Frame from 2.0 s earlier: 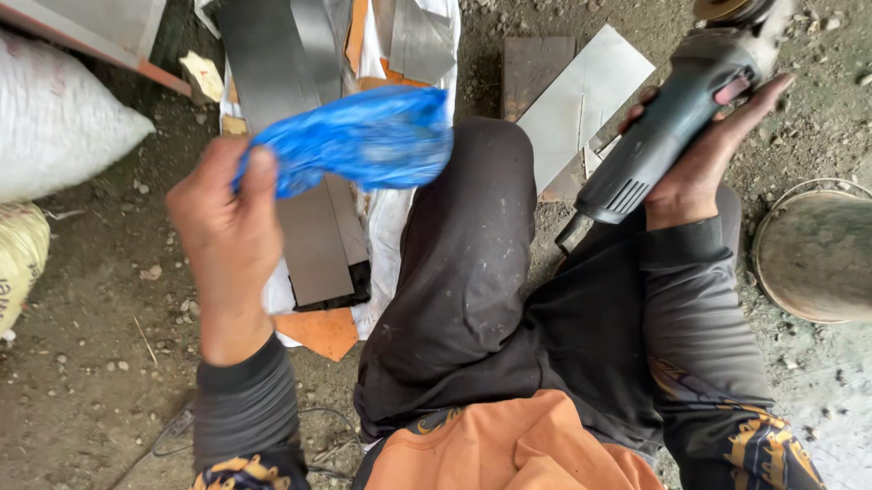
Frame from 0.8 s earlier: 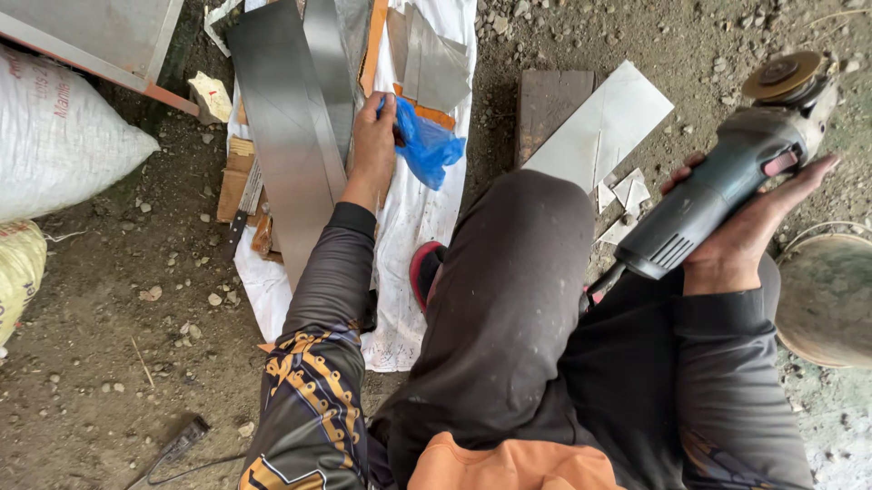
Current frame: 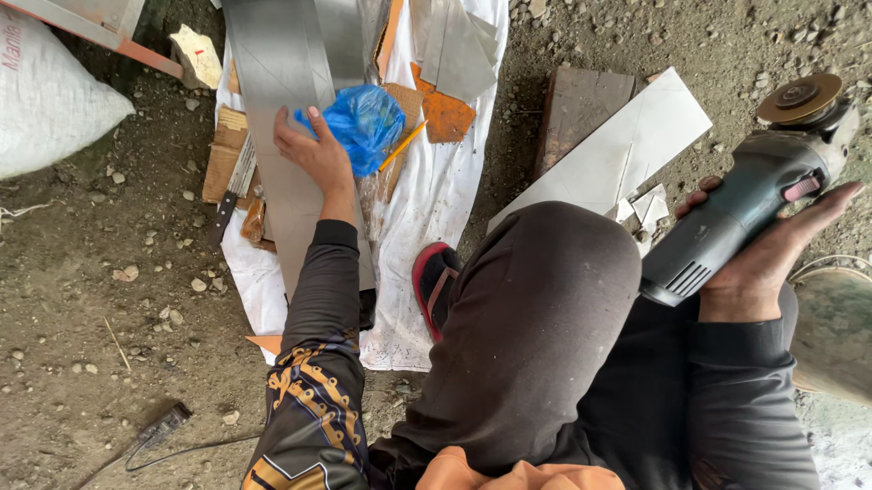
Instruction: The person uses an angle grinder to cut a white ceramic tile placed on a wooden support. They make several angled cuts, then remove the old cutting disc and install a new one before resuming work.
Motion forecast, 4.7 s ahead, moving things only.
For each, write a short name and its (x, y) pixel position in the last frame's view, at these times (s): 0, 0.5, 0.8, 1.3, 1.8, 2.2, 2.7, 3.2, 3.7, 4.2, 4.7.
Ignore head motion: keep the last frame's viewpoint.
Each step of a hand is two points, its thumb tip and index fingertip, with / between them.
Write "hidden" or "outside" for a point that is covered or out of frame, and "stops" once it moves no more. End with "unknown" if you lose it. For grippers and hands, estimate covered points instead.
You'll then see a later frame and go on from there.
angle grinder: (747, 204) (741, 205) (741, 204) (741, 215) (731, 214) (733, 217) (735, 221) (729, 223) (766, 244) (808, 281) (829, 295)
blue plastic bag: (361, 127) (360, 125) (366, 117) (364, 123) (367, 129) (367, 130) (372, 126) (383, 137) (429, 136) stops
large orange-brown cutting disc: hidden hidden hidden hidden hidden hidden hidden hidden (482, 31) (654, 188) (691, 304)
small worn cutting disc: (800, 98) (789, 102) (790, 101) (795, 111) (788, 113) (789, 114) (794, 116) (788, 121) (854, 135) outside outside
left hand: (312, 114)/(287, 113) (368, 142)/(370, 136) (358, 141)/(357, 120) (363, 138)/(364, 124) (355, 128)/(335, 121) (357, 131)/(344, 124) (361, 117)/(364, 103) (367, 123)/(358, 116) (437, 27)/(434, 14) (606, 173)/(603, 167) (715, 215)/(685, 176)
right hand: (851, 207)/(742, 180) (842, 210)/(734, 190) (839, 208)/(735, 182) (846, 212)/(736, 196) (838, 215)/(731, 193) (844, 212)/(729, 191) (850, 218)/(732, 189) (850, 216)/(733, 182) outside/(768, 203) outside/(809, 247) outside/(834, 257)

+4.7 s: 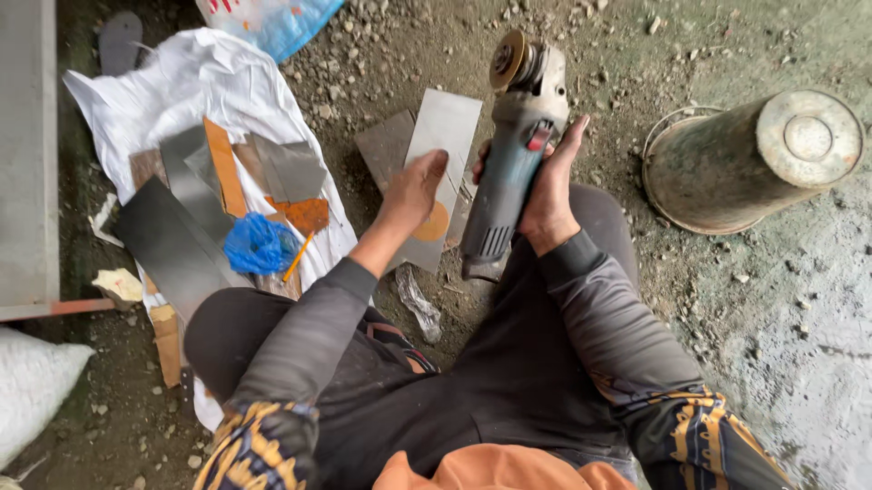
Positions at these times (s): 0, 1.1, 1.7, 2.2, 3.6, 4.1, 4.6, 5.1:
angle grinder: (514, 161) (465, 209) (462, 213) (462, 215) (451, 217) (452, 228) stops
small worn cutting disc: (508, 60) hidden (427, 138) (417, 154) hidden hidden hidden hidden
left hand: (446, 162)/(437, 151) (431, 119)/(429, 128) (421, 132)/(420, 123) (420, 140)/(422, 126) (387, 131)/(378, 177) (425, 167)/(414, 149) (427, 167)/(418, 157) (430, 159)/(421, 151)
right hand: (589, 121)/(499, 138) (501, 139)/(443, 158) (500, 142)/(441, 161) (496, 144)/(441, 157) (472, 148)/(424, 164) (474, 155)/(419, 169) (481, 158)/(425, 176) (481, 161)/(423, 182)

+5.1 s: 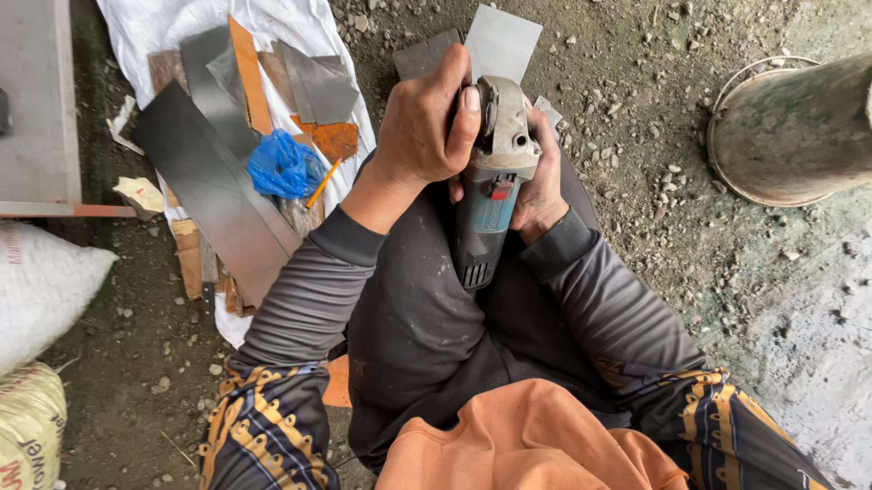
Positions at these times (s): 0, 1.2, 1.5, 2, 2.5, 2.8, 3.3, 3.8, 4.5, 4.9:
angle grinder: (493, 180) (505, 180) (506, 182) (506, 178) (501, 177) (500, 182) (497, 187) (494, 179) (514, 192) (504, 221)
small worn cutting disc: hidden hidden hidden hidden (462, 122) (455, 128) hidden hidden (480, 145) (483, 178)
left hand: (479, 90)/(468, 82) (497, 112)/(482, 85) (493, 106)/(476, 92) (494, 109)/(477, 49) (443, 88)/(435, 125) (476, 172)/(455, 92) (470, 115)/(457, 105) (469, 103)/(460, 92) (488, 180)/(491, 75) (503, 233)/(514, 127)
right hand: (529, 104)/(462, 122) (550, 106)/(479, 120) (545, 107)/(475, 121) (547, 100)/(480, 105) (535, 91)/(474, 113) (531, 96)/(474, 111) (534, 99)/(471, 117) (529, 100)/(460, 116) (541, 103)/(474, 144) (493, 160)/(450, 134)

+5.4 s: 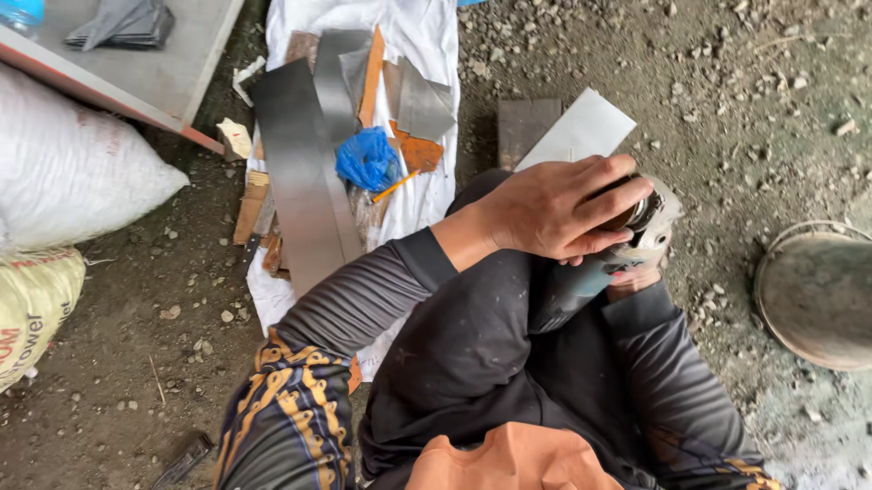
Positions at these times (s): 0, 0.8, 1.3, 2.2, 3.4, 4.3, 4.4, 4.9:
angle grinder: (599, 265) (631, 245) (648, 269) (633, 271) (604, 256) (611, 261) stops
small worn cutting disc: (630, 211) (652, 176) hidden hidden (595, 177) hidden hidden hidden
black cloth: (366, 332) (366, 332) (366, 332) (365, 330) (658, 222) (668, 200) (667, 198) (705, 162)
left hand: (624, 243)/(660, 189) (557, 178)/(532, 132) (450, 280)/(460, 280) (365, 338)/(375, 342) (537, 224)/(555, 176) (611, 236)/(622, 144) (617, 226)/(624, 149) (646, 189)/(650, 144)
right hand: (628, 225)/(596, 178) (693, 197)/(622, 217) (681, 234)/(648, 254) (665, 222)/(664, 225) (667, 187)/(622, 172) (666, 191)/(628, 184) (664, 192)/(630, 187) (673, 195)/(636, 182)

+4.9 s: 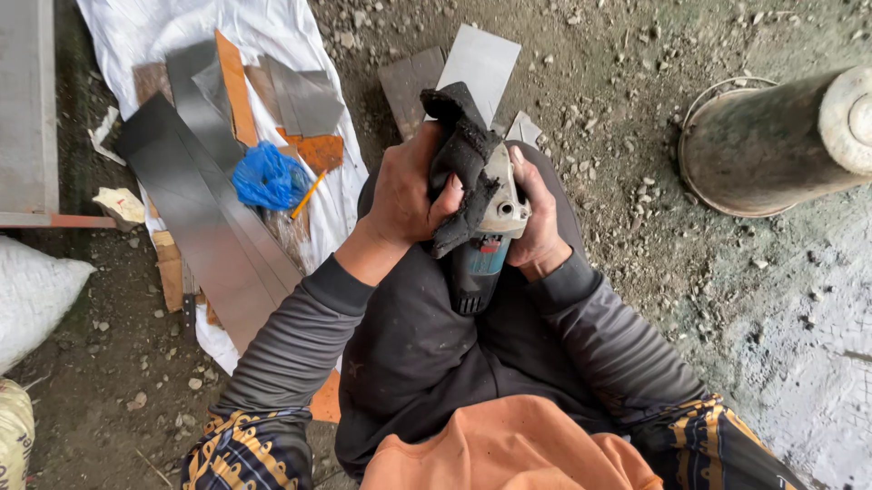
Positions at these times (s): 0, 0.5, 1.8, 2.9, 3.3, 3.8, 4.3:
angle grinder: (488, 231) (491, 233) (499, 188) (508, 228) (525, 239) (507, 237) (528, 238)
small worn cutting disc: hidden hidden hidden (506, 175) (494, 179) (482, 179) (489, 183)
black cloth: (463, 161) (467, 171) (451, 172) (275, 270) stops
left hand: (467, 175)/(459, 125) (466, 167)/(465, 124) (468, 137)/(472, 140) (420, 191)/(419, 159) (494, 185)/(485, 162) (435, 174)/(467, 154) (457, 181)/(478, 162)
right hand: (521, 155)/(485, 151) (529, 162)/(480, 161) (533, 162)/(493, 166) (573, 172)/(492, 172) (567, 190)/(525, 171) (553, 178)/(482, 175) (568, 188)/(520, 172)

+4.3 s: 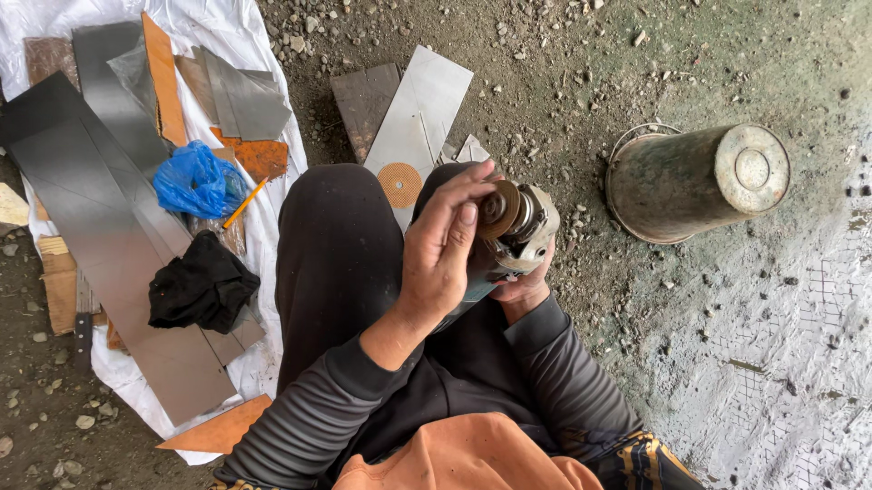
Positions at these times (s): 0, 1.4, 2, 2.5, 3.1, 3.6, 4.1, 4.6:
angle grinder: (507, 256) (563, 290) (589, 230) (563, 227) (517, 250) (499, 277) (489, 280) (490, 282)
large orange-brown cutting disc: (398, 184) (398, 184) (398, 184) (380, 174) (540, 67) hidden (606, 311) (595, 294)
left hand: (467, 206)/(484, 186) (379, 256)/(364, 268) (392, 126)/(396, 106) (368, 193)/(352, 201) (400, 74)/(395, 87) (477, 148)/(475, 172) (514, 173)/(498, 199) (510, 175)/(492, 204)
right hand: (545, 209)/(501, 191) (627, 235)/(580, 207) (651, 194)/(603, 177) (644, 171)/(558, 161) (576, 177)/(522, 180) (553, 195)/(497, 197) (552, 201)/(490, 210) (549, 198)/(487, 207)

